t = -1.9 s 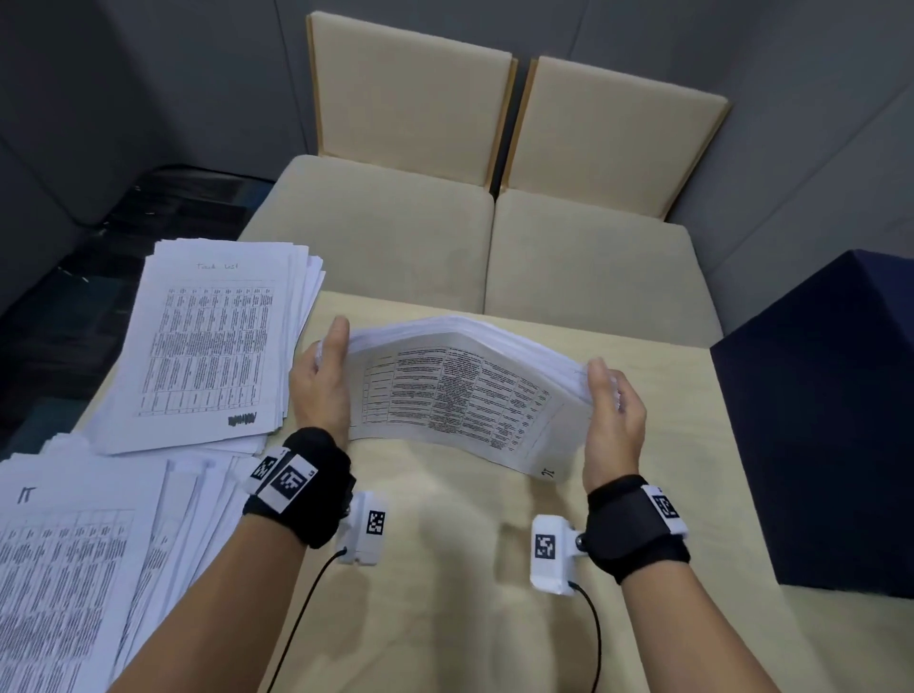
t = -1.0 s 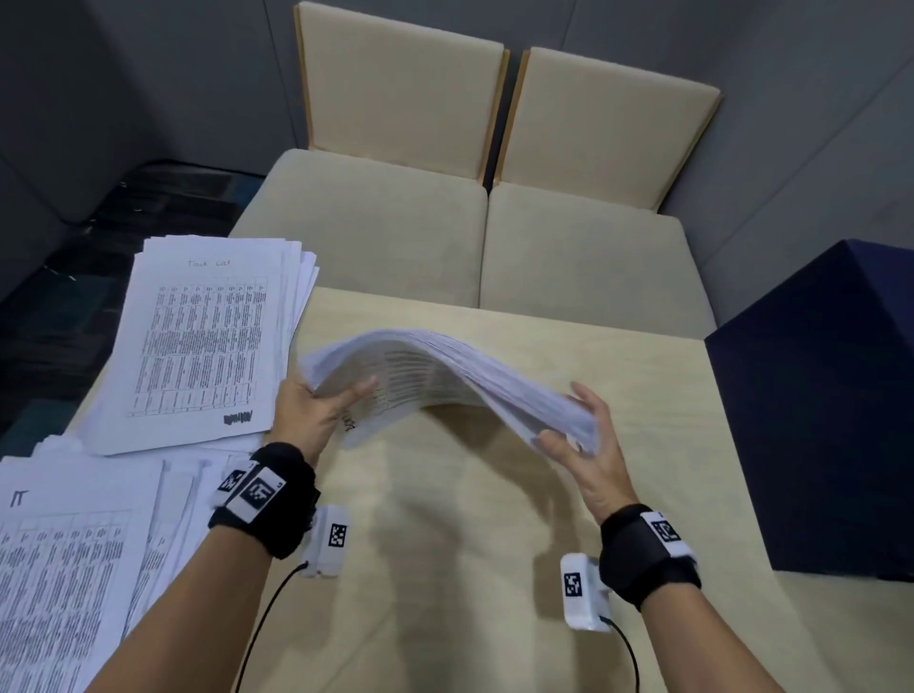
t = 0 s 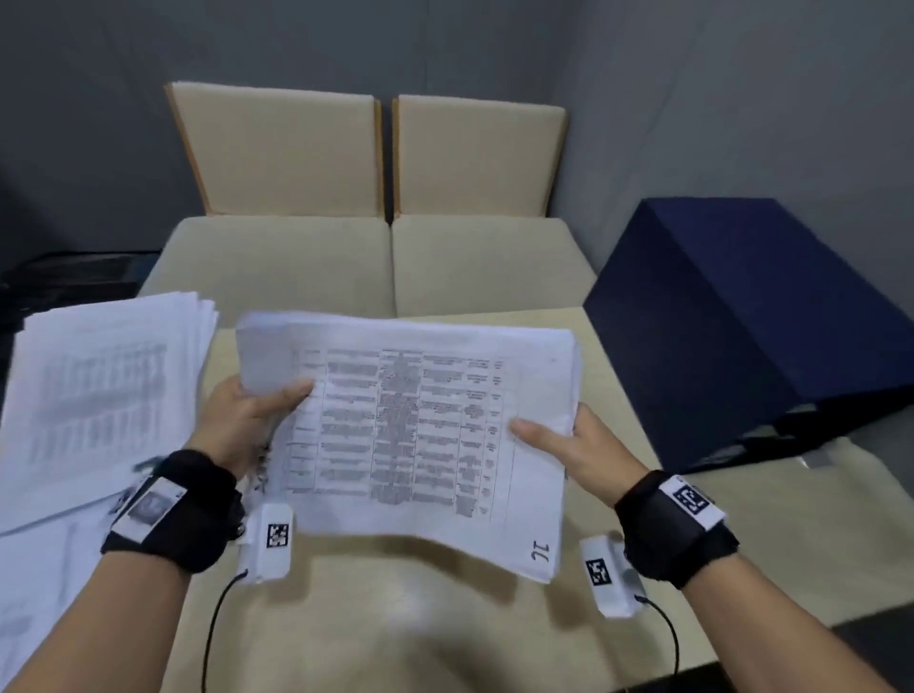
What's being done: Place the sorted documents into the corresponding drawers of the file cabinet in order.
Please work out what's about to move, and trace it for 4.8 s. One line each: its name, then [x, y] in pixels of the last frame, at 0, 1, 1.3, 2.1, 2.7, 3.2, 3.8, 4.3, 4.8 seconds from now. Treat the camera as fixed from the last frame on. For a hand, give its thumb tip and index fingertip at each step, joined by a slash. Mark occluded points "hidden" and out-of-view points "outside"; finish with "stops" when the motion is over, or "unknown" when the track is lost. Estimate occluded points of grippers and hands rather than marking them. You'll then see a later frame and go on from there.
paper stack with a handwritten number in the corner: [410, 432] outside outside [905, 431] hidden hidden hidden hidden hidden
paper stack marked IT: [36, 579] [36, 579] [36, 579] [36, 579] [36, 579] [36, 579] outside outside outside
left hand: [311, 386]/[315, 370] [743, 545]/[732, 541] [840, 548]/[837, 552] outside outside outside outside outside [91, 649]/[78, 656]
right hand: [517, 422]/[504, 402] outside outside outside [791, 434]/[811, 429] [332, 563]/[335, 563] [110, 608]/[132, 600] [72, 638]/[154, 603] [218, 626]/[241, 586]

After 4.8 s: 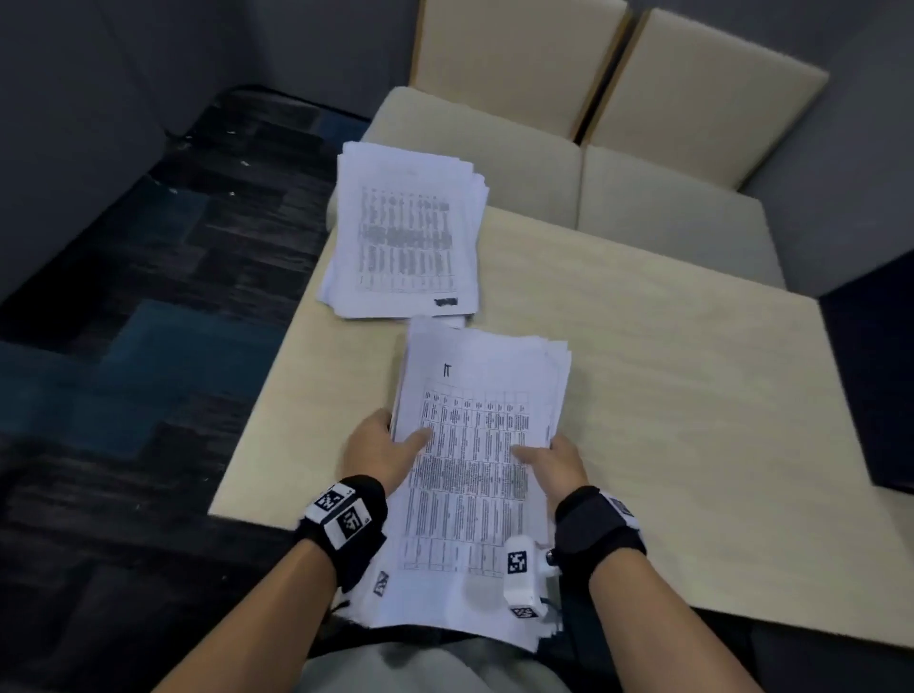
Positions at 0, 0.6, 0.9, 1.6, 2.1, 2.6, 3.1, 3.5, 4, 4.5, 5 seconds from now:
paper stack marked IT: [468, 479] [720, 283] [677, 346] [715, 263] [651, 330] [667, 313] [670, 310] [662, 311] [658, 304] [657, 329] [709, 463]
left hand: [430, 425]/[404, 427] [693, 327]/[649, 280] [654, 348]/[654, 325] [623, 295]/[605, 264] [611, 319]/[597, 280] [647, 285]/[627, 269] [646, 221]/[634, 250] [650, 208]/[564, 225] [646, 268]/[614, 255] [621, 299]/[613, 305] [657, 404]/[643, 405]
right hand: [515, 446]/[526, 425] [782, 331]/[843, 317] [706, 374]/[729, 354] [846, 313]/[854, 296] [761, 357]/[782, 333] [759, 326]/[769, 317] [750, 333]/[767, 319] [740, 341]/[752, 327] [744, 329]/[752, 320] [763, 345]/[751, 344] [890, 502]/[862, 474]

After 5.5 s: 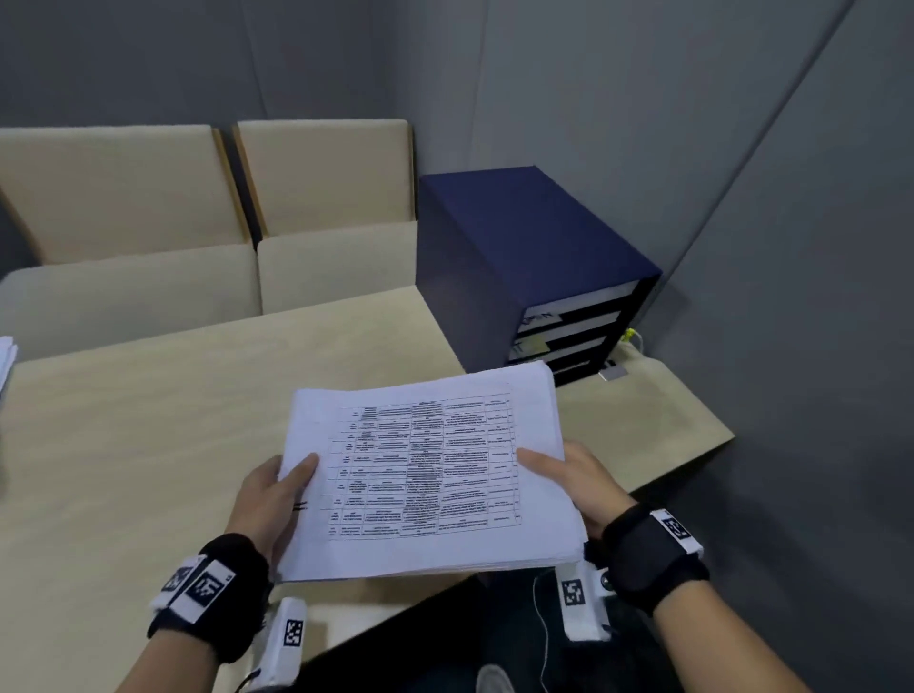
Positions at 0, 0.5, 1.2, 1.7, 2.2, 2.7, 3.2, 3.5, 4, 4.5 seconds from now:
paper stack marked IT: [426, 474] [631, 426] hidden hidden hidden hidden hidden hidden hidden hidden
paper stack marked Task List: [6, 360] [6, 360] [6, 360] [6, 360] [6, 360] [6, 360] outside outside outside outside
left hand: [314, 458]/[320, 466] [490, 450]/[493, 469] unknown
right hand: [514, 454]/[507, 450] [723, 430]/[709, 429] unknown

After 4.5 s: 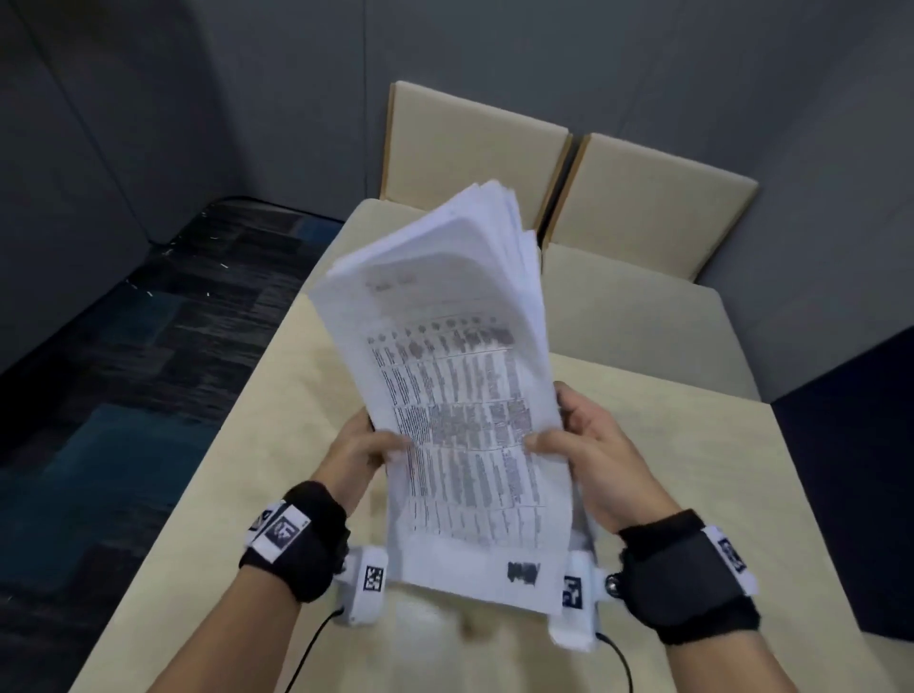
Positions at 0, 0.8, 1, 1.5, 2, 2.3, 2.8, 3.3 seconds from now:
paper stack marked Task List: [457, 407] [517, 399] [523, 357] [530, 424] [531, 440] [538, 472] [570, 571] [719, 667]
left hand: [411, 443]/[411, 401] [470, 363]/[466, 353] [448, 364]/[448, 341] [429, 433]/[422, 405] [469, 436]/[453, 416] [466, 447]/[460, 449] [490, 537]/[479, 529] [598, 578]/[582, 574]
right hand: [530, 446]/[513, 408] [570, 454]/[611, 429] [619, 440]/[616, 420] [635, 447]/[634, 434] [597, 491]/[610, 469] [617, 487]/[608, 476] [693, 587]/[663, 558] outside

